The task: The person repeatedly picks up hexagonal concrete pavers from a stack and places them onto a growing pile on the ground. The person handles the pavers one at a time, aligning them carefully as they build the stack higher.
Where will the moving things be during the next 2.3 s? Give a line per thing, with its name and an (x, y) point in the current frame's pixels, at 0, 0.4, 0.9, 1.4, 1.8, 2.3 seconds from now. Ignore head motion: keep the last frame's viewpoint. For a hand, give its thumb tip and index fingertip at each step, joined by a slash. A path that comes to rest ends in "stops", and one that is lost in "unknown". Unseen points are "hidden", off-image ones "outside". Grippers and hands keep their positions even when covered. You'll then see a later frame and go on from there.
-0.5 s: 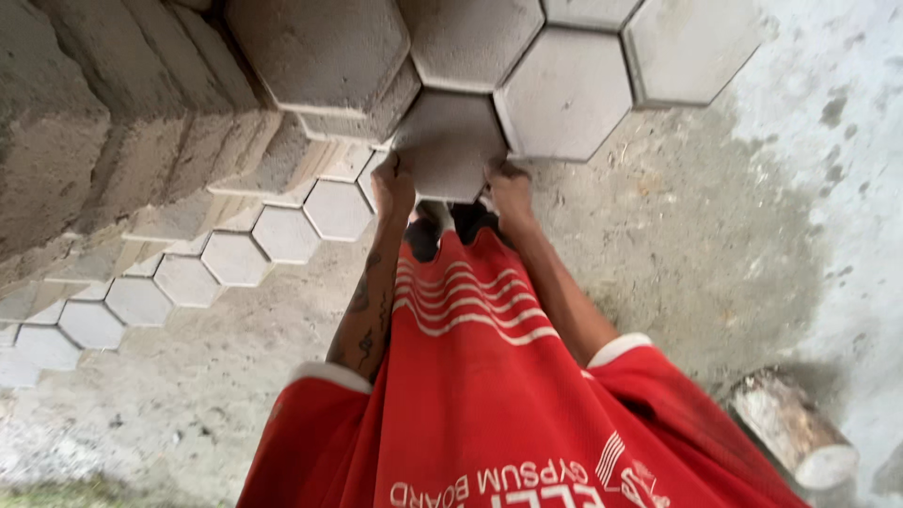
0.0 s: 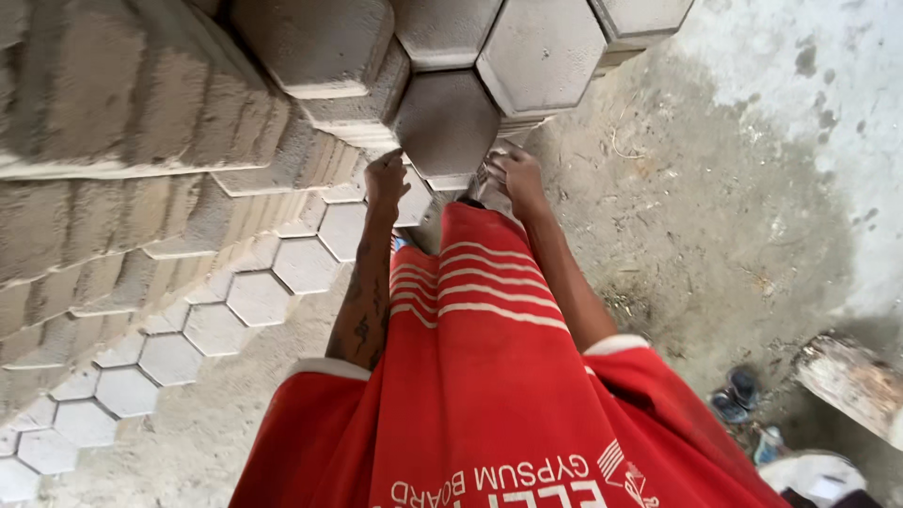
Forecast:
gray hexagonal concrete paver: (313, 34) (313, 34) (299, 19) (324, 38) (346, 77) (356, 85)
left hand: (400, 158)/(400, 150) (358, 187)/(368, 176) (305, 204)/(312, 187) (329, 122)/(338, 125) (321, 122)/(317, 123) (317, 127)/(291, 115)
right hand: (497, 157)/(502, 146) (430, 108)/(445, 96) (332, 22)/outside (369, 5)/outside (370, 62)/(396, 45) (392, 71)/(406, 26)

